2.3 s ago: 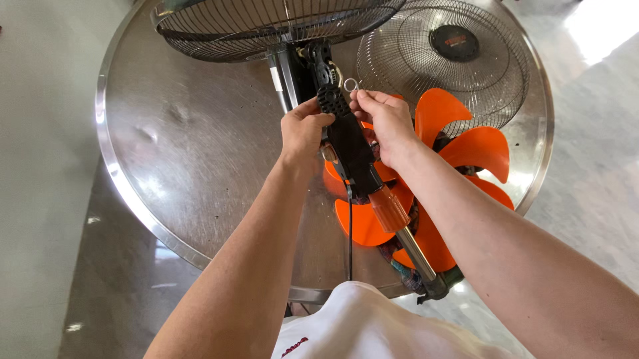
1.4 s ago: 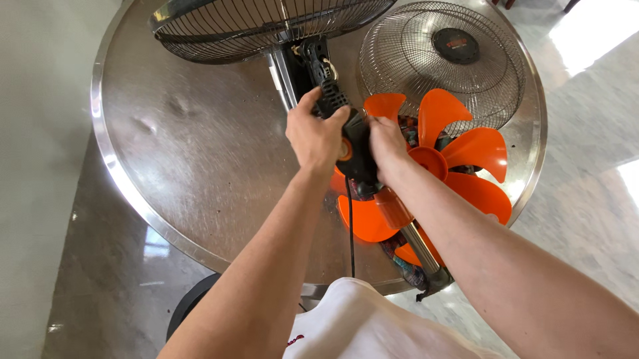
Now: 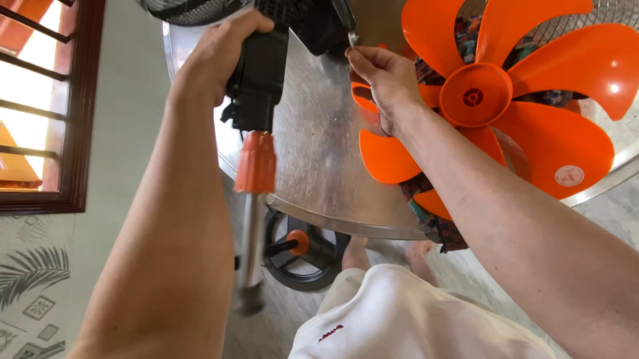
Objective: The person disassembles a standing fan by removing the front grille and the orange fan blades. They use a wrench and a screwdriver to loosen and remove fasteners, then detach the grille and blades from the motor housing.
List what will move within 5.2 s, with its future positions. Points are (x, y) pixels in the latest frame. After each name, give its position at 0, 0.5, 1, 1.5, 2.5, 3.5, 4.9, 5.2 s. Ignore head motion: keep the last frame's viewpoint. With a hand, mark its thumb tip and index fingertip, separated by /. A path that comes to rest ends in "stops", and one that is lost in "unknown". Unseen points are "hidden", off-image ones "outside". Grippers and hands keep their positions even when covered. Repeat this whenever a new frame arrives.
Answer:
black fan body with rear grille and pole: (272, 22) (287, 48) (296, 51) (295, 54) (284, 45) (289, 46) (283, 53) (278, 72)
small metal torsion spring: (352, 39) (341, 27) (317, 5) outside outside outside (326, 46) (317, 62)
left hand: (260, 26)/(264, 35) (278, 62)/(278, 79) (297, 77)/(293, 86) (300, 83)/(288, 80) (300, 73)/(284, 69) (303, 75)/(279, 62) (282, 68)/(274, 46) (273, 80)/(277, 79)
right hand: (351, 55)/(348, 55) (343, 44)/(338, 44) (317, 23)/(313, 17) (303, 2)/outside outside outside (328, 49)/(332, 34) (317, 67)/(318, 61)

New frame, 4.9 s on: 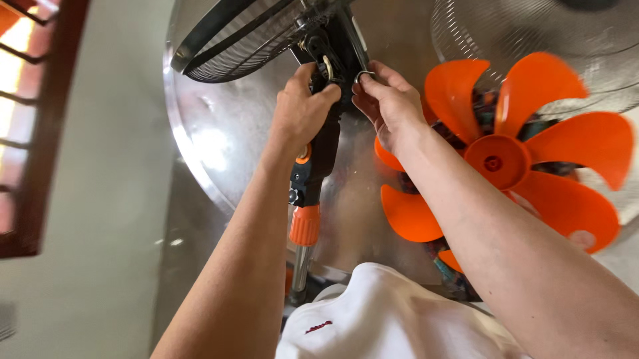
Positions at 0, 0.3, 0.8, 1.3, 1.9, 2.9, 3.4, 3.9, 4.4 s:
black fan body with rear grille and pole: (329, 78) (322, 94) (313, 123) (308, 121) (310, 121) (309, 122) (309, 121) (306, 125) (301, 130)
small metal torsion spring: (363, 76) (352, 88) (336, 73) (318, 92) (309, 89) (327, 84) (312, 93) (323, 84) (326, 91)
left hand: (332, 91)/(318, 70) (318, 101)/(318, 100) (311, 111)/(309, 103) (294, 94)/(303, 107) (311, 95)/(306, 101) (307, 99)/(307, 104) (305, 101)/(308, 104) (296, 101)/(302, 112) (313, 171)/(296, 164)
right hand: (368, 78)/(369, 66) (354, 93)/(351, 88) (333, 79)/(332, 73) (322, 95)/(319, 85) (329, 102)/(331, 81) (334, 83)/(330, 90) (323, 88)/(317, 84) (332, 80)/(323, 73) (334, 83)/(321, 79)

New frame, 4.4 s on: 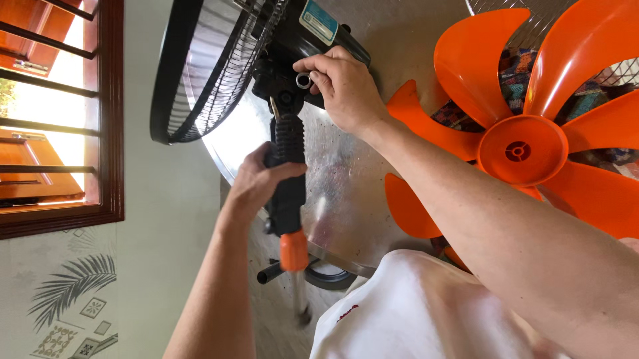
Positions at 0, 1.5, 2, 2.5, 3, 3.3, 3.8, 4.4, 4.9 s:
black fan body with rear grille and pole: (288, 126) (278, 111) (281, 105) (284, 91) (282, 85) (290, 79) (305, 66) (280, 85) (280, 91)
small metal torsion spring: (304, 81) (316, 99) (319, 100) (313, 103) (320, 104) (329, 103) (348, 71) (356, 42) (350, 45)
left hand: (299, 171)/(290, 160) (283, 133)/(274, 141) (289, 127)/(263, 141) (294, 114)/(274, 129) (293, 106)/(271, 123) (301, 97)/(280, 115) (318, 86)/(295, 90) (292, 123)/(280, 102) (285, 136)/(281, 106)
right hand: (312, 70)/(296, 67) (325, 93)/(321, 90) (328, 94)/(323, 93) (321, 100)/(311, 98) (327, 99)/(318, 100) (336, 98)/(326, 98) (356, 79)/(350, 75) (360, 52)/(350, 44) (352, 56)/(342, 45)

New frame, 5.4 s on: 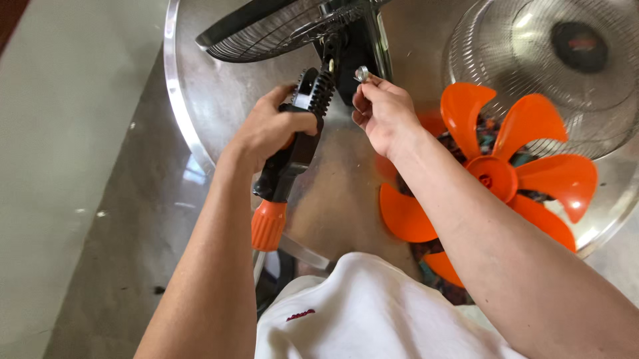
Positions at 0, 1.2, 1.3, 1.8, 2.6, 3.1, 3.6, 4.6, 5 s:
small metal torsion spring: (361, 74) (332, 76) (330, 77) (325, 76) (327, 79) hidden hidden (316, 80) (322, 79)
left hand: (309, 130)/(301, 88) (297, 120)/(313, 85) (297, 121)/(313, 89) (296, 123)/(311, 89) (297, 127)/(308, 93) (300, 127)/(310, 93) (304, 127)/(312, 100) (308, 118)/(311, 103) (301, 115)/(301, 104)
right hand: (365, 83)/(360, 77) (341, 87)/(336, 79) (338, 87)/(333, 78) (331, 91)/(329, 81) (329, 100)/(328, 88) (329, 100)/(324, 89) (320, 90)/(314, 87) (323, 93)/(317, 95) (327, 92)/(317, 100)

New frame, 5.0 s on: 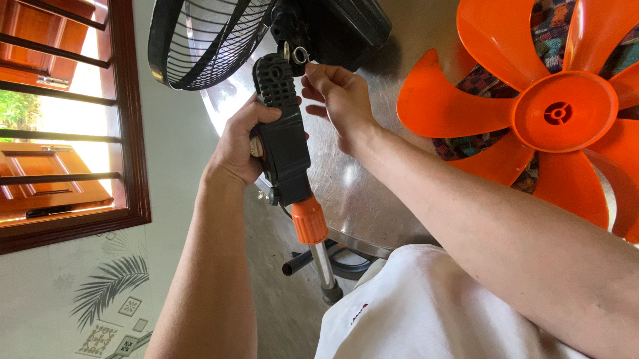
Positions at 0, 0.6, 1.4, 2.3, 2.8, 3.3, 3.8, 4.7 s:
black fan body with rear grille and pole: (276, 86) (267, 90) (270, 93) (271, 93) (274, 91) (285, 90) (296, 83) (305, 77)
small metal torsion spring: (301, 56) (293, 63) hidden (294, 63) (300, 63) (304, 64) (308, 67) hidden
left hand: (273, 112)/(285, 94) (264, 120)/(278, 95) (270, 122)/(281, 99) (273, 122)/(283, 97) (275, 117)/(287, 105) (282, 108)/(282, 123) (290, 101)/(285, 119) (296, 93)/(298, 110)
right hand: (310, 69)/(305, 81) (305, 77)/(299, 80) (298, 71)/(301, 71) (302, 68)/(301, 58) (321, 54)/(309, 73) (314, 59)/(306, 65) (313, 61)/(302, 69) (327, 62)/(319, 63)

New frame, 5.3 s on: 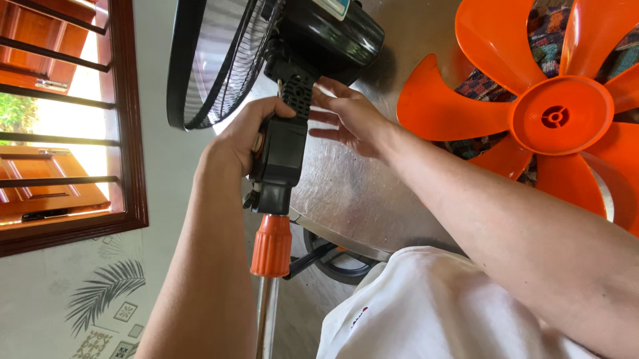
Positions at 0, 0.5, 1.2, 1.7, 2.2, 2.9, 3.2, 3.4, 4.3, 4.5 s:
black fan body with rear grille and pole: (297, 92) (299, 91) (303, 102) (299, 111) (304, 101) (312, 95) (311, 103) (308, 102) (311, 106) (316, 99)
left hand: (288, 109)/(291, 124) (300, 104)/(293, 122) (297, 100)/(292, 128) (294, 190)/(280, 181) (279, 160)/(270, 161) (293, 155)/(266, 149) (294, 160)/(269, 150) (292, 162)/(270, 147) (297, 154)/(282, 136) (304, 141)/(280, 128)
right hand: (313, 87)/(312, 76) (313, 80)/(310, 84) (311, 72)/(298, 92) (304, 83)/(301, 97) (321, 74)/(309, 94) (330, 70)/(325, 89) (328, 75)/(327, 92) (325, 74)/(319, 91) (354, 105)/(355, 106) (426, 122)/(433, 115)

